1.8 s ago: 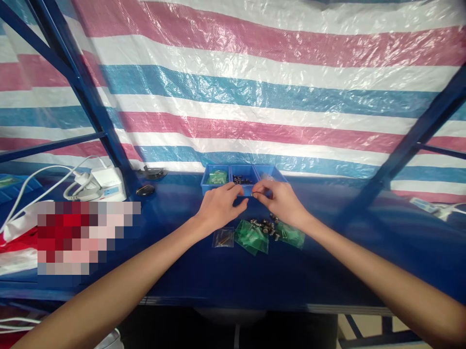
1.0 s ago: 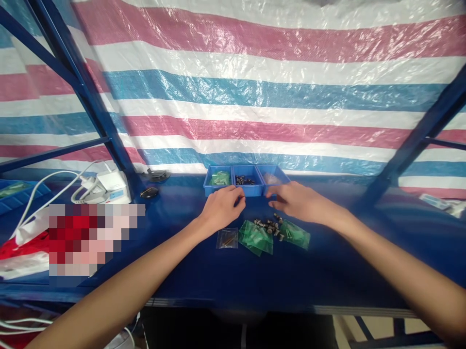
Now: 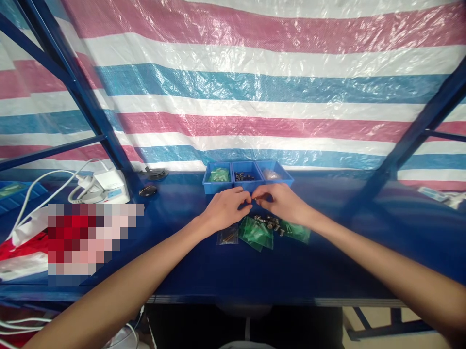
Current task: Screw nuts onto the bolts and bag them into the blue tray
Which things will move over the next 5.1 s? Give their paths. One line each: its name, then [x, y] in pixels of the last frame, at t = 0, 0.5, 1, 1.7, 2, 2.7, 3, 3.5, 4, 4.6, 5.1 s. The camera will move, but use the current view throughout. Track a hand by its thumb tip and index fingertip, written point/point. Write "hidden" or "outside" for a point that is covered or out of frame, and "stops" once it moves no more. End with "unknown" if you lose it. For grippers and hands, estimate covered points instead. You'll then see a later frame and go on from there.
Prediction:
small dark bolt with nut: [253, 199] [252, 196] [252, 194] [251, 191] [251, 193] [251, 193] [252, 191] [250, 192] [250, 188] [261, 184] hidden
left hand: [251, 206]/[248, 206] [253, 201]/[247, 202] [252, 198]/[253, 196] [253, 192]/[250, 202] [252, 191]/[250, 200] [252, 195]/[250, 193] [251, 194]/[252, 196] [254, 189]/[250, 205] [249, 187]/[246, 193] [247, 190]/[244, 197] [262, 231]/[250, 220]
right hand: [260, 202]/[253, 205] [256, 199]/[251, 200] [250, 199]/[253, 201] [253, 196]/[251, 193] [253, 193]/[252, 194] [252, 191]/[253, 199] [253, 191]/[254, 195] [252, 195]/[251, 196] [256, 189]/[255, 192] [261, 185]/[258, 188] [261, 207]/[262, 212]

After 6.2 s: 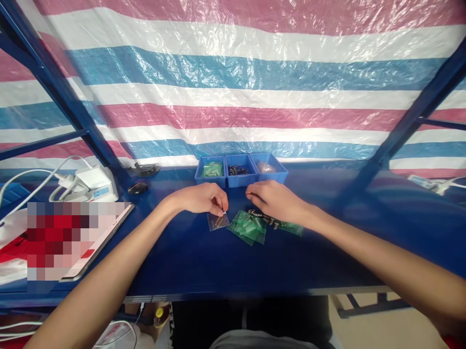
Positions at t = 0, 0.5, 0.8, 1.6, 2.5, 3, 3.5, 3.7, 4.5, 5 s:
small clear bag of brown parts: [218, 220] [234, 192] [240, 189] [243, 184] [244, 180] [245, 186] [243, 185] [246, 185] [251, 174] [267, 167]
left hand: [223, 215]/[226, 213] [236, 184]/[234, 181] [241, 183]/[240, 183] [245, 190]/[242, 194] [244, 179]/[241, 186] [240, 179]/[240, 196] [240, 191]/[248, 177] [242, 191]/[248, 183] [238, 181]/[241, 178] [233, 183]/[247, 175]
right hand: [250, 195]/[252, 202] [246, 197]/[237, 184] [248, 190]/[244, 192] [247, 184]/[247, 181] [249, 183]/[245, 184] [248, 182]/[252, 191] [247, 183]/[249, 188] [246, 183]/[247, 188] [260, 172]/[255, 166] [275, 162]/[267, 159]

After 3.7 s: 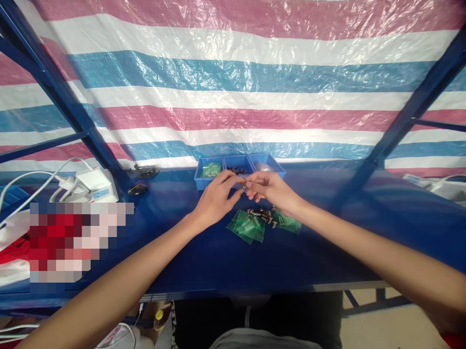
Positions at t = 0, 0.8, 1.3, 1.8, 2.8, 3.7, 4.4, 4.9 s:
small clear bag of brown parts: [245, 185] [249, 174] [265, 167] stops
small dark bolt with nut: hidden hidden hidden hidden [252, 209] [243, 193] [243, 187] [246, 189]
left hand: [241, 190]/[246, 183] [237, 181]/[240, 178] [232, 184]/[245, 175] [240, 182]/[249, 178] [250, 207]/[253, 209] [245, 191]/[242, 193] [246, 189]/[244, 193] [247, 194]/[246, 195]
right hand: [244, 183]/[245, 187] [258, 172]/[253, 167] [273, 162]/[265, 160] [264, 186]/[246, 184] [257, 212]/[257, 213] [244, 195]/[245, 200] [249, 189]/[243, 188] [247, 184]/[246, 190]

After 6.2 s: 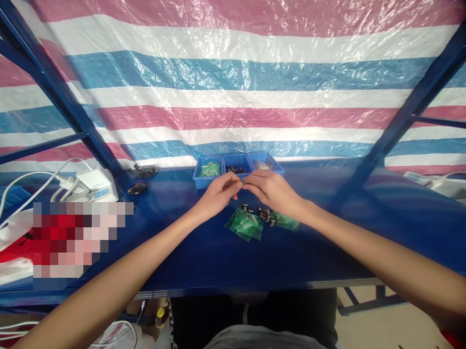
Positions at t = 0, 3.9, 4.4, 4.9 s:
left hand: [245, 184]/[240, 189] [240, 189]/[240, 193] [237, 196]/[237, 198] [239, 198]/[238, 200]
right hand: [245, 185]/[241, 188] [289, 191]/[286, 196] [266, 196]/[267, 202] [272, 206]/[267, 210]

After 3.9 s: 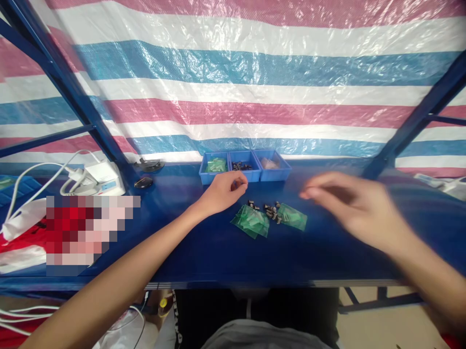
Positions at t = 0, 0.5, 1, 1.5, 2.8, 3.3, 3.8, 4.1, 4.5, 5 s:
small dark bolt with nut: hidden hidden hidden hidden [264, 190] [262, 191] [252, 187] [249, 187] [250, 187] [253, 185]
right hand: [299, 188]/[295, 194] [274, 194]/[274, 200] [279, 204]/[274, 208] [271, 201]/[275, 205] [271, 189]/[264, 193] [265, 190]/[261, 193] [253, 189]/[253, 189] [250, 192]/[249, 188] [251, 189]/[252, 193] [254, 188]/[253, 197]

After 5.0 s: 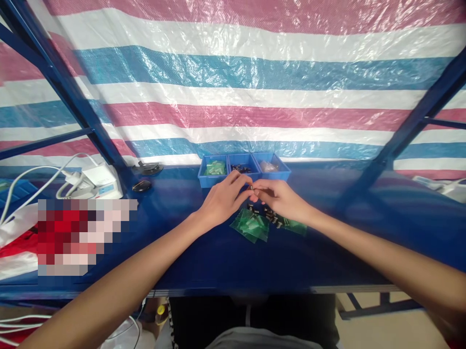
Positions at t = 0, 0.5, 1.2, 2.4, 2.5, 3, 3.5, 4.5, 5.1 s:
small dark bolt with nut: [252, 188] [252, 189] [253, 189] [250, 172] hidden hidden hidden hidden hidden
small dark bolt with nut: hidden hidden hidden [251, 206] [251, 206] [251, 206] [251, 206] [250, 196] [252, 188]
left hand: [253, 191]/[252, 187] [250, 190]/[255, 189] [250, 191]/[243, 200] [244, 182]/[242, 196] [242, 181]/[242, 193] [252, 205]/[253, 205] [247, 204]/[249, 206] [247, 197]/[250, 194] [249, 198]/[254, 190]
right hand: [253, 191]/[253, 200] [252, 190]/[258, 202] [257, 191]/[254, 193] [253, 174]/[251, 175] [251, 166]/[249, 164] [259, 191]/[269, 201] [258, 202]/[257, 206] [256, 195]/[254, 200] [257, 187]/[255, 192]

